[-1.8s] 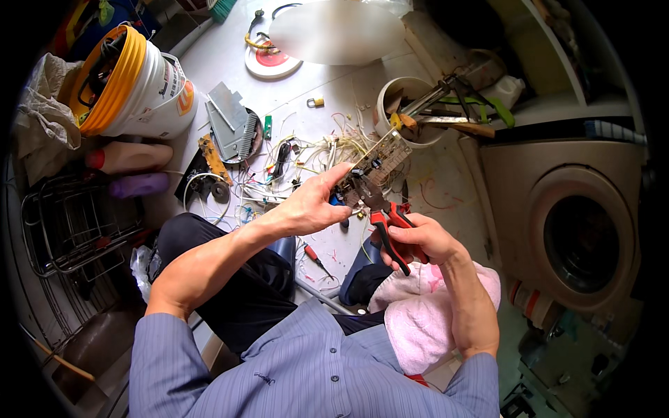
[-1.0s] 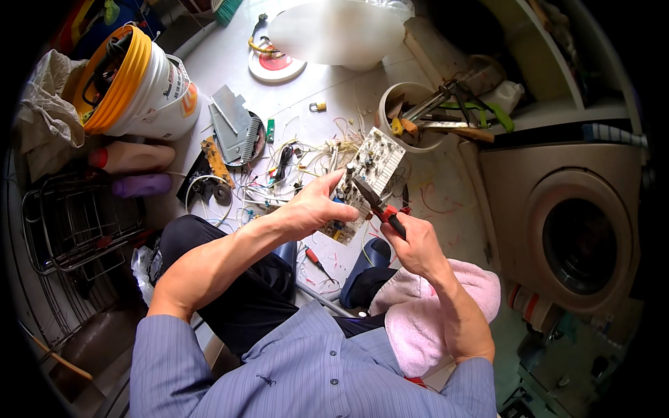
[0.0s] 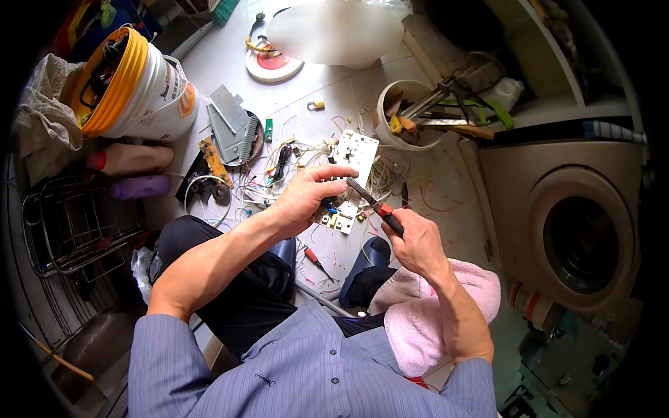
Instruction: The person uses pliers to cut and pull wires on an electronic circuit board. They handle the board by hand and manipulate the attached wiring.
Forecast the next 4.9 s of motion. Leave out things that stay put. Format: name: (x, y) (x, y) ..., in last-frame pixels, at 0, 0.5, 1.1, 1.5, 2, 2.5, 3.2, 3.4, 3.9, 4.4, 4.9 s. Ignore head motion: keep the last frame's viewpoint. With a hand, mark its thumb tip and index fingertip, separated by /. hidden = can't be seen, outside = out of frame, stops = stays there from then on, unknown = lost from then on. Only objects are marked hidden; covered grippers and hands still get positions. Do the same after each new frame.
white circuit board: (349, 180) (351, 181) (353, 182) (376, 199) (380, 199) (375, 201) (373, 206) (373, 207) (374, 206) (362, 191) (371, 193)
red and black pliers: (382, 210) (383, 215) (408, 198) (405, 181) (397, 187) (399, 175) (399, 176) (400, 175) (392, 181) (378, 187) (419, 164)
left hand: (345, 187)/(356, 175) (344, 183)/(354, 177) (349, 179)/(358, 181) (369, 196)/(377, 201) (374, 196)/(381, 205) (373, 204)/(378, 210) (371, 204)/(380, 212) (370, 205)/(379, 212) (372, 209)/(376, 214) (366, 208)/(366, 212) (369, 195)/(376, 203)
right hand: (387, 226)/(390, 217) (385, 235)/(389, 234) (403, 223)/(402, 214) (392, 204)/(395, 184) (390, 203)/(396, 187) (387, 204)/(396, 189) (387, 206)/(393, 197) (387, 205)/(393, 196) (386, 209)/(393, 189) (380, 210)/(382, 188) (392, 185)/(404, 180)

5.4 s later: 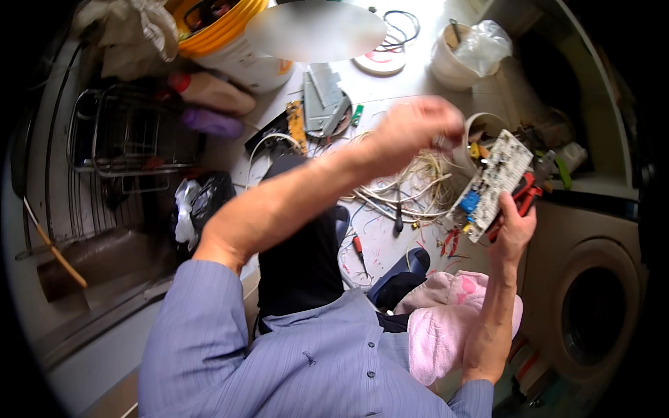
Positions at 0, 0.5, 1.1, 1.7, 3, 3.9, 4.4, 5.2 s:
white circuit board: (491, 185) (468, 196) (454, 194) (449, 195) (443, 191) (453, 189) (447, 188) (436, 192)
red and black pliers: (525, 192) (501, 192) (483, 187) (477, 185) (475, 177) (496, 177) (490, 176) (480, 177)
left hand: (458, 119)/(464, 127) (279, 170)/(281, 173) (291, 172)/(294, 174) (288, 174)/(293, 176) (288, 175)/(286, 172) (433, 185)/(431, 185) (439, 196)/(436, 200) (421, 206)/(422, 210)
right hand: (505, 189)/(511, 184) (480, 200)/(485, 190) (465, 198)/(469, 193) (459, 196)/(465, 195) (455, 193)/(460, 184) (471, 193)/(473, 183) (465, 193)/(472, 180) (454, 195)/(460, 186)

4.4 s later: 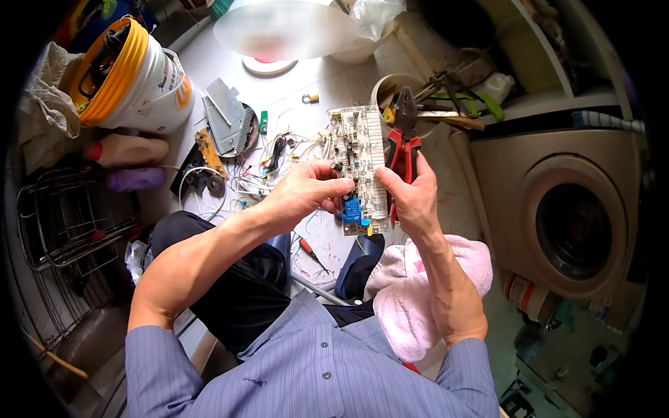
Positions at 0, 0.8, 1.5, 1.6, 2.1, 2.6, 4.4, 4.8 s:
white circuit board: (360, 169) (352, 177) (357, 178) (358, 178) (357, 189) (348, 176) (323, 165) (319, 174)
red and black pliers: (403, 142) (395, 146) (388, 151) (389, 151) (383, 162) (399, 144) (369, 178) (367, 187)
left hand: (352, 181)/(353, 185) (340, 196)/(344, 199) (342, 201)/(346, 202) (341, 201)/(345, 203) (343, 199)/(346, 204) (345, 204)/(345, 179) (327, 193)/(317, 163) (323, 190)/(317, 161)
right hand: (381, 169)/(386, 152) (371, 174)/(377, 162) (365, 180)/(369, 160) (366, 180)/(369, 160) (364, 179)/(361, 171) (378, 164)/(383, 156) (398, 182)/(391, 154) (391, 191)/(390, 188)

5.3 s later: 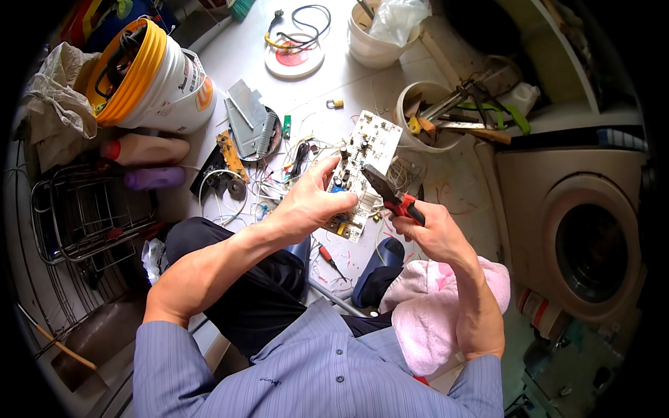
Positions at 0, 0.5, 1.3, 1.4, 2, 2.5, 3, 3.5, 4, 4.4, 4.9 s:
white circuit board: (362, 175) (338, 123) (357, 139) (356, 140) (324, 146) (337, 131) (351, 141) (347, 143) (354, 152) (356, 164) (355, 154)
red and black pliers: (400, 204) (402, 191) (316, 211) (321, 211) (397, 151) (387, 186) (384, 194) (374, 197) (386, 197) (397, 200) (395, 202)
left hand: (359, 199)/(357, 164) (340, 153)/(325, 124) (353, 193)/(341, 162) (351, 192)/(339, 163) (329, 169)/(330, 140) (346, 177)/(338, 140) (350, 185)/(343, 145) (339, 187)/(338, 149) (356, 192)/(359, 152) (357, 194)/(362, 154) (359, 197)/(361, 152)
right hand: (395, 222)/(392, 212) (398, 209)/(403, 218) (321, 224)/(325, 217) (325, 222)/(329, 216) (387, 170)/(383, 172) (399, 204)/(395, 185) (396, 211)/(393, 194) (383, 215)/(383, 201) (380, 213)/(383, 199) (391, 216)/(386, 206) (398, 222)/(397, 210)

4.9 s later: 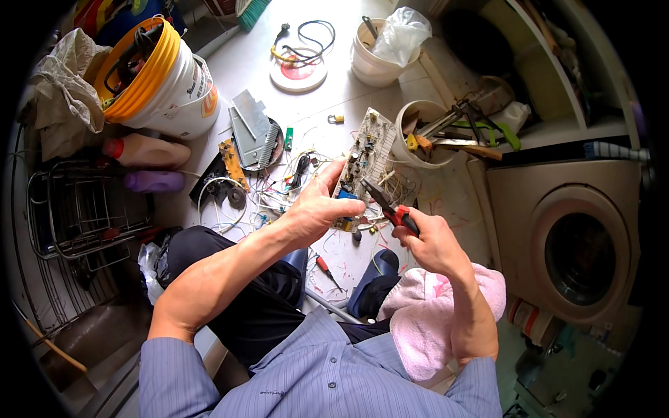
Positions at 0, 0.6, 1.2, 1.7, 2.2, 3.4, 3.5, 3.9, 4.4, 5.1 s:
white circuit board: (363, 167) (364, 166) (379, 177) (382, 191) (370, 189) (374, 183) (374, 183) (376, 181) (379, 184) (374, 183)
red and black pliers: (396, 213) (389, 211) (399, 221) (415, 230) (413, 225) (397, 230) (397, 231) (397, 230) (394, 232) (388, 231)
left hand: (366, 206)/(367, 166) (360, 210)/(360, 164) (365, 216)/(380, 178) (362, 225)/(383, 190) (362, 210)/(378, 182) (367, 219)/(374, 187) (367, 219)/(374, 188) (367, 220)/(373, 190) (361, 225)/(371, 200) (363, 218)/(374, 191)
right hand: (399, 232)/(397, 220) (396, 228)/(396, 213) (393, 235)/(392, 224) (408, 240)/(399, 241) (410, 237)/(401, 244) (396, 244)/(382, 238) (396, 244)/(383, 237) (395, 244)/(383, 238) (394, 246)/(384, 242) (382, 246)/(387, 253)

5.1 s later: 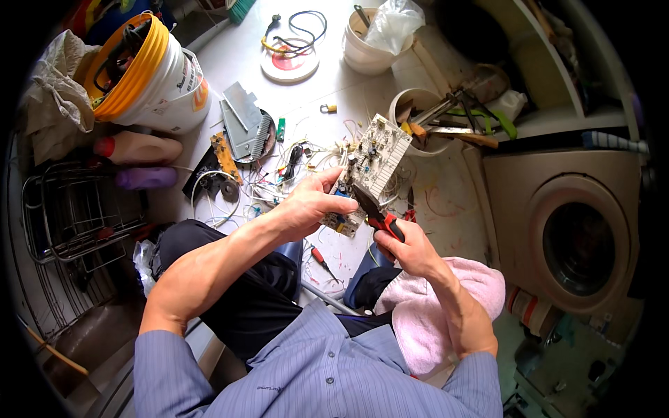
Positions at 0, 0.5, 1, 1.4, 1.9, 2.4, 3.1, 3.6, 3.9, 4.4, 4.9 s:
white circuit board: (367, 172) (360, 173) (327, 121) (343, 124) (385, 139) (436, 181) (427, 178) (433, 174) (433, 173) (427, 176) (425, 178)
red and black pliers: (383, 220) (389, 220) (409, 205) (409, 225) (421, 240) (473, 250) (452, 228) (443, 226) stops
left hand: (356, 207)/(367, 180) (354, 198)/(363, 176) (312, 124)/(324, 127) (320, 119)/(332, 125) (364, 136)/(375, 144) (421, 203)/(440, 180) (404, 195)/(431, 176) (400, 207)/(431, 174) (405, 210)/(432, 178) (400, 219)/(429, 178) (408, 197)/(428, 180)
right hand: (376, 236)/(382, 244) (382, 235)/(386, 242) (401, 215)/(404, 228) (411, 238)/(415, 237) (422, 256)/(423, 253) (467, 268)/(457, 254) (451, 246)/(442, 238) (442, 244)/(436, 240) (441, 243)/(435, 239) stops

